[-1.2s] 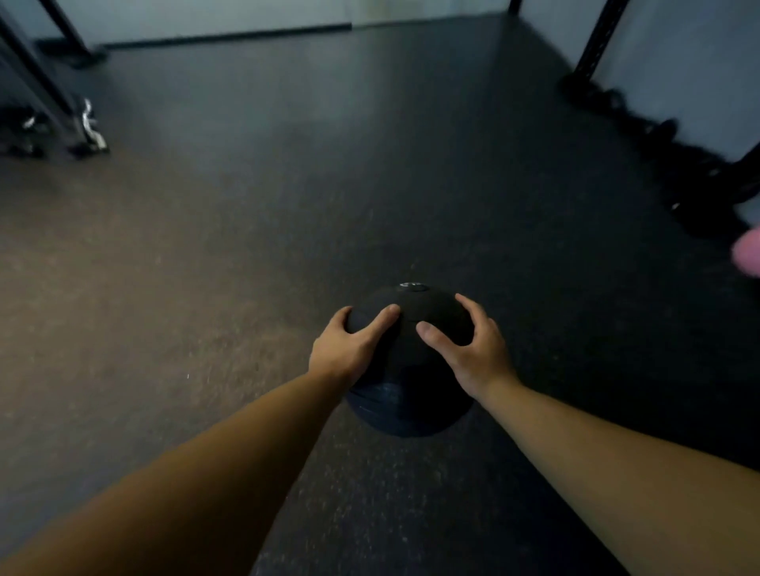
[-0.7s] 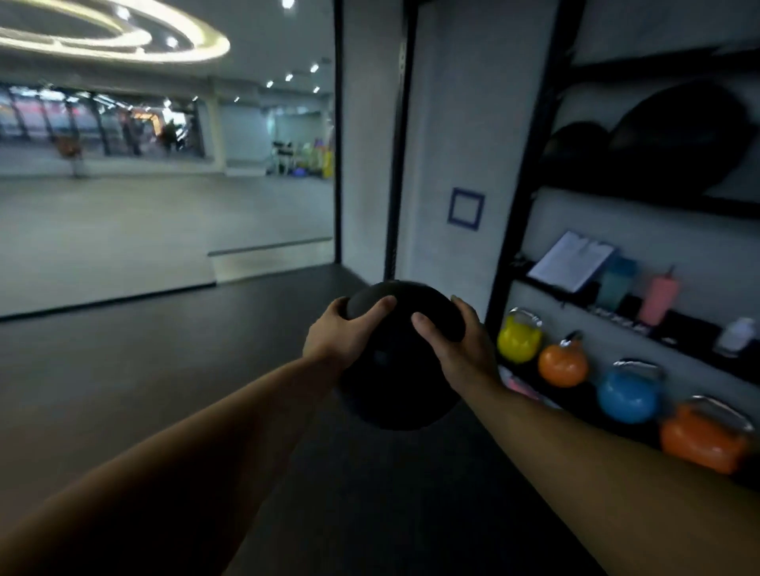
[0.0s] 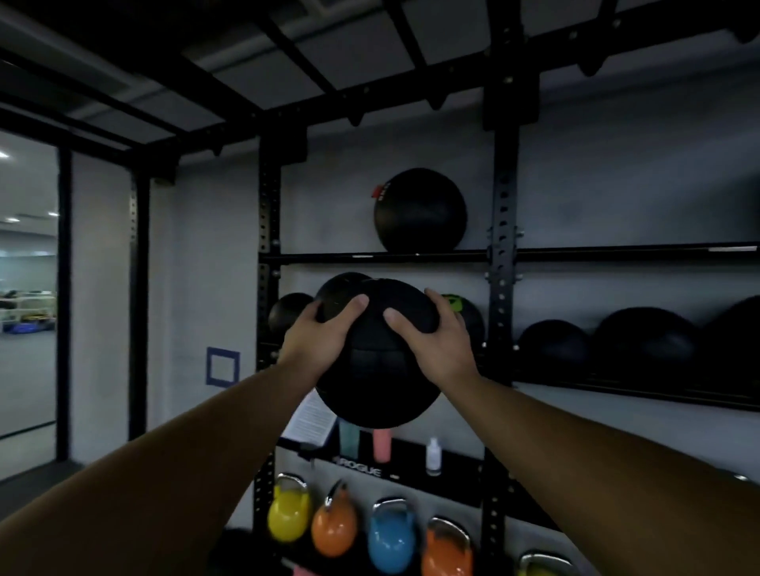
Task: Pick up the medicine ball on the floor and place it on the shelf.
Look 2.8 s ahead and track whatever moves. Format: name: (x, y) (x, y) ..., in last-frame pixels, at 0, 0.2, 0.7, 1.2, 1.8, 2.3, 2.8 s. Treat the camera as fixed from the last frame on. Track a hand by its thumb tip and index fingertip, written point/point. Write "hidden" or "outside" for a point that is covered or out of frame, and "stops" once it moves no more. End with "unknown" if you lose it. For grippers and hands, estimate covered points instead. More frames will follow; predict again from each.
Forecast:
small black medicine ball: (379, 353) (416, 325) (500, 255) (556, 215) (556, 220) (553, 226) (557, 228)
left hand: (366, 291)/(335, 296) (409, 270)/(386, 277) (495, 214)/(483, 221) (560, 187)/(536, 186) (572, 223)/(545, 188) (574, 209)/(548, 191) (572, 211)/(550, 193)
right hand: (389, 313)/(424, 285) (426, 287)/(457, 270) (508, 225)/(546, 210) (568, 196)/(593, 184) (583, 183)/(581, 190) (575, 202)/(579, 197) (581, 206)/(589, 201)

